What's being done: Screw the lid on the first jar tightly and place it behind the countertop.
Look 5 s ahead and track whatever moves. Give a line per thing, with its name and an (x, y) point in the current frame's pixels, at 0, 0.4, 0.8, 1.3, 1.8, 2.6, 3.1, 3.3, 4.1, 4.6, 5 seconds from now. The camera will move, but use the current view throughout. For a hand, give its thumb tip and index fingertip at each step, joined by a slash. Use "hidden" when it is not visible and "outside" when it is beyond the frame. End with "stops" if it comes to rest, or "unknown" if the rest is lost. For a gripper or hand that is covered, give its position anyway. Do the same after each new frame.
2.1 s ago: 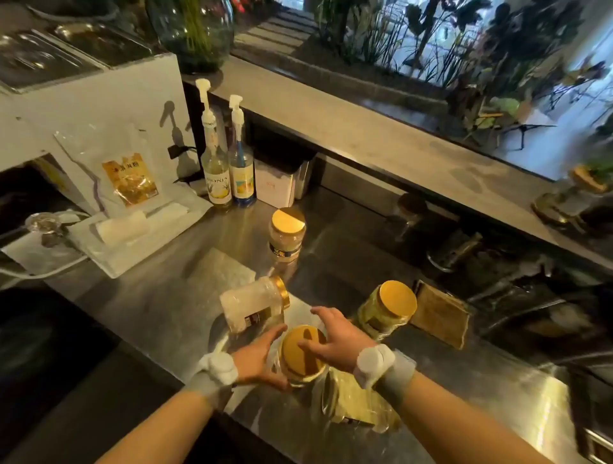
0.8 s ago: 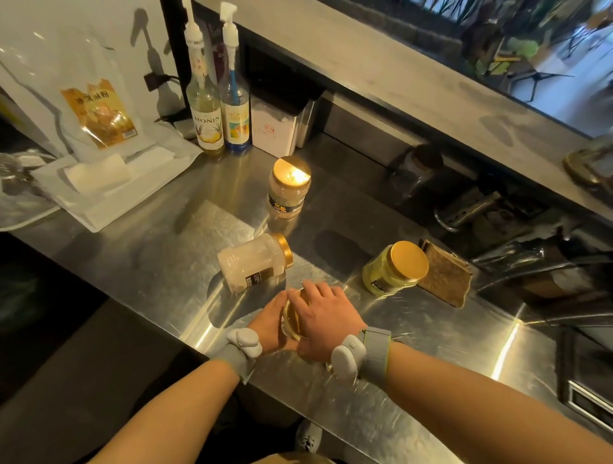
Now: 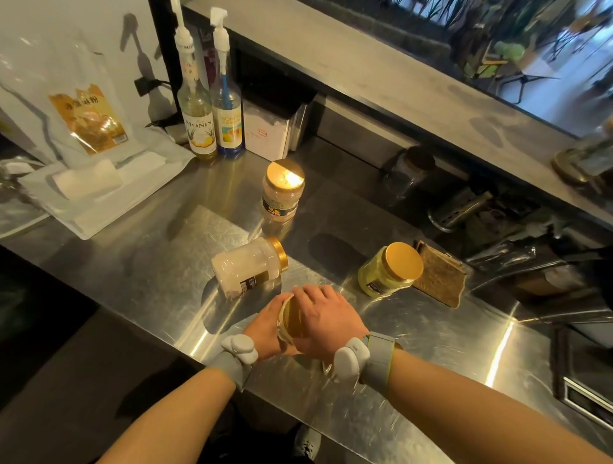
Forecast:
gold-lidded jar of cream powder: (293, 322) (293, 322) (294, 318) (293, 320) (291, 321) (296, 319) (297, 318) (301, 319) (334, 225) (380, 188) (387, 210)
left hand: (298, 348)/(290, 292) (296, 346)/(291, 294) (298, 347)/(294, 294) (294, 345)/(290, 293) (290, 345)/(288, 296) (300, 348)/(292, 293) (302, 349)/(297, 294) (304, 353)/(293, 289) (314, 250)/(320, 200) (365, 203)/(368, 168) (380, 214)/(372, 186)
right hand: (286, 336)/(291, 285) (280, 337)/(298, 282) (281, 327)/(310, 288) (284, 330)/(300, 289) (289, 342)/(286, 295) (289, 334)/(307, 286) (284, 327)/(311, 288) (289, 314)/(321, 294) (337, 241)/(356, 212) (385, 201)/(399, 175) (390, 220)/(410, 202)

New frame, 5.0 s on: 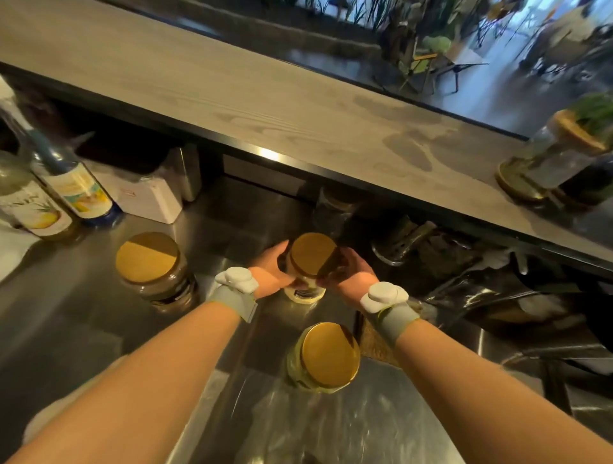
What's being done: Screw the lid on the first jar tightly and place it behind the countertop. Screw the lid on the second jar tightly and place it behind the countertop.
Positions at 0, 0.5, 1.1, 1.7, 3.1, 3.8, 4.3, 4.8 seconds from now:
gold-lidded jar of cream powder: (310, 267) (320, 247) stops
gold-lidded jar of green powder: (324, 358) (324, 358) (324, 358) (320, 358) (194, 411) (196, 426) (192, 415) (185, 396)
left hand: (301, 276)/(287, 237) (312, 254)/(297, 223) (285, 304)/(294, 290) (312, 396)/(315, 341) outside/(210, 341) (219, 453)/(219, 333) (218, 443)/(220, 325) (205, 437)/(201, 312)
right hand: (314, 283)/(339, 248) (328, 258)/(344, 236) (332, 278)/(344, 287) (336, 310)/(342, 328) (131, 460)/(155, 347) (98, 438)/(142, 339) (91, 407)/(148, 315) (118, 427)/(144, 312)

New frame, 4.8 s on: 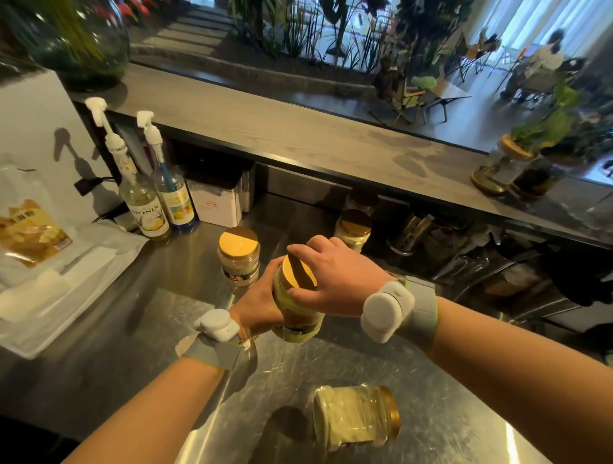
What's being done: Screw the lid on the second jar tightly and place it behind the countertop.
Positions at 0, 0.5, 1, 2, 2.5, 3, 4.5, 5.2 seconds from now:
gold-lidded jar of green powder: (298, 298) (297, 300) (296, 303) (298, 303) (303, 304) (309, 295) (315, 222) (331, 209)
left hand: (312, 317)/(297, 258) (307, 321)/(295, 260) (311, 322)/(296, 261) (308, 323)/(300, 262) (318, 324)/(303, 260) (329, 312)/(303, 255) (325, 244)/(292, 219) (338, 236)/(331, 238)
right hand: (286, 288)/(286, 242) (286, 295)/(285, 245) (286, 301)/(284, 249) (289, 302)/(282, 243) (288, 301)/(291, 246) (289, 285)/(309, 243) (343, 247)/(364, 239) unknown

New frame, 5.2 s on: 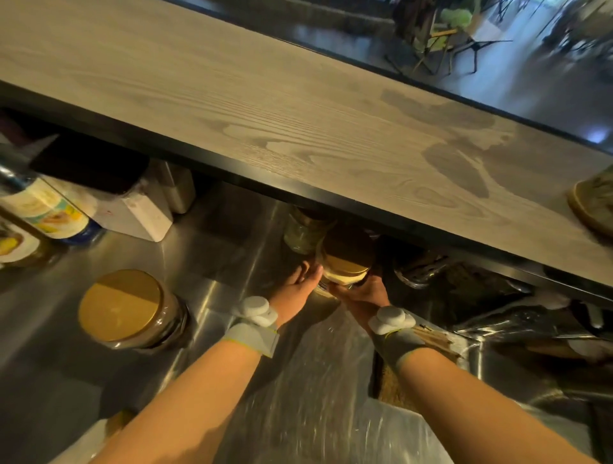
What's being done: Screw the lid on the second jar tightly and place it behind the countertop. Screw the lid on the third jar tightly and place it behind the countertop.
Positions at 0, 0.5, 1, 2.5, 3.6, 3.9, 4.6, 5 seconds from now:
gold-lidded jar of brown powder: (133, 311) (133, 311) (133, 311) outside outside outside outside outside
left hand: (315, 271)/(308, 266) (333, 280)/(326, 270) (238, 273)/(243, 256) outside/(65, 380) outside/(165, 428) outside/(181, 432) outside/(188, 417) outside/(176, 414)

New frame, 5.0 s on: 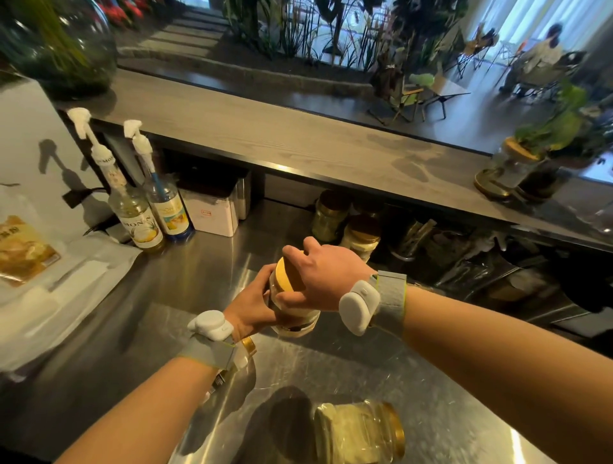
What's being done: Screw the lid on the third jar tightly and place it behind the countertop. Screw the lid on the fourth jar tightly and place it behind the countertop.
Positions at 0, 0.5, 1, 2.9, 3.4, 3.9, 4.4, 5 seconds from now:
gold-lidded jar of green powder: (330, 215) (330, 215) (330, 215) (326, 206) (317, 204) stops
gold-lidded jar of brown powder: (293, 297) (299, 279) (311, 264) (326, 235) stops
gold-lidded jar of white powder: (228, 360) (228, 360) (228, 360) (228, 360) (228, 360) (228, 360) (220, 360) (250, 322)
left hand: (298, 317)/(291, 268) (307, 304)/(294, 257) (304, 284)/(294, 265) (331, 209)/(314, 209) (318, 221)/(301, 220) (278, 263)/(274, 263) (229, 378)/(219, 337) (251, 356)/(244, 302)
right hand: (274, 290)/(285, 244) (285, 264)/(307, 232) (318, 252)/(326, 266) (329, 234)/(327, 242) (327, 231)/(325, 243) (291, 257)/(298, 272) (230, 319)/(248, 333) (232, 306)/(241, 275)

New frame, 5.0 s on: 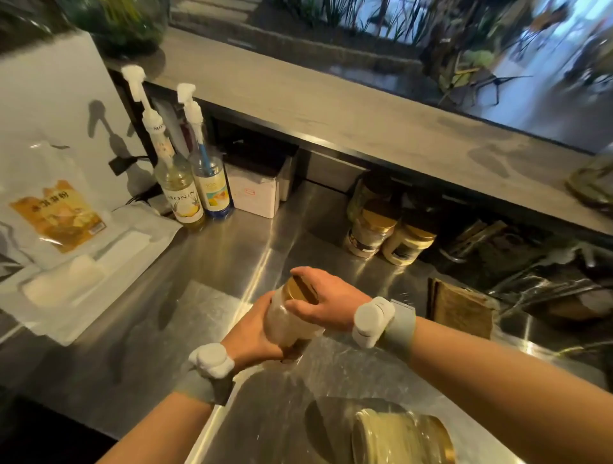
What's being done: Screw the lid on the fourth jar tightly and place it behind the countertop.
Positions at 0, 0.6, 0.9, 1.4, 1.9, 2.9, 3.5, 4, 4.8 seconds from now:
gold-lidded jar of white powder: (294, 316) (326, 313) (321, 307) (321, 300) (321, 298) (311, 261) (319, 214) (325, 193) (330, 191)
left hand: (297, 354)/(291, 295) (340, 342)/(318, 275) (335, 334)/(322, 276) (328, 334)/(315, 274) (337, 324)/(318, 266) (320, 292)/(302, 250) (309, 228)/(298, 219) (313, 180)/(315, 194) (338, 236)/(340, 236)
right hand: (284, 302)/(292, 267) (304, 300)/(307, 243) (300, 294)/(319, 254) (297, 287)/(321, 252) (300, 287)/(313, 245) (315, 254)/(329, 252) (325, 226)/(323, 236) (333, 190)/(334, 206) (349, 213)/(343, 230)

